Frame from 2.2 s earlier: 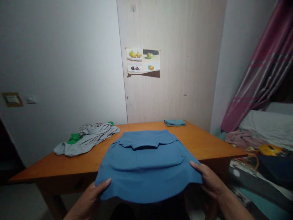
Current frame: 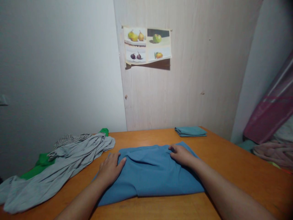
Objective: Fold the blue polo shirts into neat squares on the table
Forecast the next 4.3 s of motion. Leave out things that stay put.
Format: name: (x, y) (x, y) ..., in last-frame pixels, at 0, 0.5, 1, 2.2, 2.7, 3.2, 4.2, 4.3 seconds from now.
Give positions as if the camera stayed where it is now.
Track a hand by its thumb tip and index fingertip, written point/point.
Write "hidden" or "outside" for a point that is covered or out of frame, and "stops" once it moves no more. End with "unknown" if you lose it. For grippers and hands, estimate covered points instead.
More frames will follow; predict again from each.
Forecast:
blue polo shirt: (150, 172) (151, 170) (149, 170) (152, 169) (152, 169) (156, 170) (160, 170) (159, 171)
left hand: (126, 159)/(121, 156) (128, 161)/(123, 155) (115, 161)/(104, 168) (136, 152)/(139, 148) (137, 147)/(138, 148) (155, 153)/(156, 152) (158, 161)/(156, 152) (158, 161)/(156, 152)
right hand: (173, 155)/(169, 152) (177, 146)/(176, 147) (185, 147)/(192, 150) (173, 152)/(172, 147) (173, 153)/(172, 148) (162, 156)/(161, 149) (171, 152)/(176, 145) (176, 149)/(182, 143)

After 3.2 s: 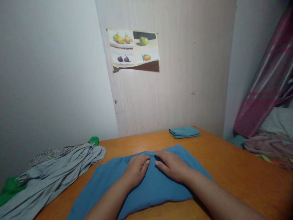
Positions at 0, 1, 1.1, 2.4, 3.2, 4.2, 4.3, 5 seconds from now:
left hand: (148, 161)/(150, 159) (152, 170)/(150, 158) (152, 170)/(151, 159) (97, 168)/(96, 169) (137, 162)/(138, 156) (140, 166)/(138, 156) (140, 169)/(137, 158) (138, 162)/(135, 153)
right hand: (156, 163)/(155, 155) (166, 157)/(171, 149) (171, 154)/(177, 146) (161, 166)/(162, 155) (160, 165)/(162, 154) (154, 168)/(155, 156) (157, 166)/(158, 155) (162, 156)/(165, 147)

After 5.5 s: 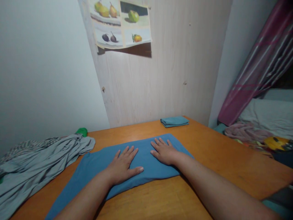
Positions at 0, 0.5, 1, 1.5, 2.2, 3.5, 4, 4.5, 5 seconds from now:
blue polo shirt: (137, 162) (128, 159) (128, 154) (138, 159) (137, 154) (135, 162) (134, 164) (134, 164) (147, 160)
left hand: (141, 169)/(138, 150) (147, 169)/(145, 152) (147, 171)/(144, 153) (147, 172)/(143, 153) (144, 172)/(141, 152) (87, 166)/(81, 167) (90, 173)/(81, 181) (88, 171)/(88, 173) (131, 162)/(129, 158)
right hand: (151, 152)/(152, 142) (142, 161)/(142, 150) (142, 161)/(143, 149) (151, 146)/(157, 138) (148, 150)/(151, 141) (150, 150)/(154, 140) stops

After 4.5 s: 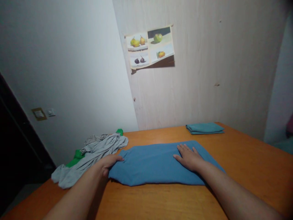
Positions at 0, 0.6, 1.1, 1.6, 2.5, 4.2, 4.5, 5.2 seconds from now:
blue polo shirt: (158, 163) (170, 163) (172, 163) (172, 162) (165, 163) (158, 145) (158, 155) (163, 175)
left hand: (125, 159)/(125, 161) (155, 160)/(154, 157) (152, 146)/(151, 153) (162, 162)/(156, 164) (129, 154)/(130, 152) unknown

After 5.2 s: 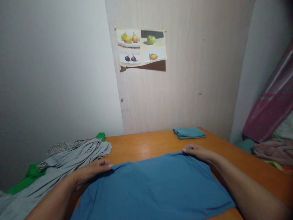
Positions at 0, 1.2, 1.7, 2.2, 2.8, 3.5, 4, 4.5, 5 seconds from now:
blue polo shirt: (153, 188) (153, 189) (152, 186) (151, 187) (148, 186) (151, 185) (149, 181) (147, 180) (146, 182)
left hand: (113, 165)/(112, 168) (107, 173)/(98, 182) (102, 162)/(102, 167) (114, 172)/(109, 177) (111, 216)/(104, 184) (114, 197)/(118, 191) (109, 187)/(115, 182) (97, 209)/(107, 199) (103, 209)/(101, 204)
right hand: (184, 151)/(185, 153) (185, 154)/(182, 144) (181, 163)/(177, 156) (178, 164)/(173, 156) outside/(170, 191) (183, 207)/(176, 184) (193, 192)/(181, 183) (203, 190)/(187, 180) (201, 196)/(192, 180)

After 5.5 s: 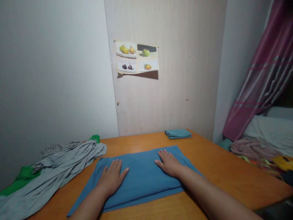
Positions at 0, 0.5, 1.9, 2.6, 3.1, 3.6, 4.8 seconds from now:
blue polo shirt: (141, 176) (144, 176) (141, 180) (141, 178) (141, 177) (151, 175) (159, 176)
left hand: (128, 169)/(122, 161) (123, 168)/(112, 163) (101, 161)/(100, 163) (101, 178)/(92, 183) (103, 174)/(102, 176) (126, 162)/(127, 159) (146, 167)/(145, 158)
right hand: (156, 161)/(159, 152) (166, 157)/(172, 151) (153, 163)/(157, 154) stops

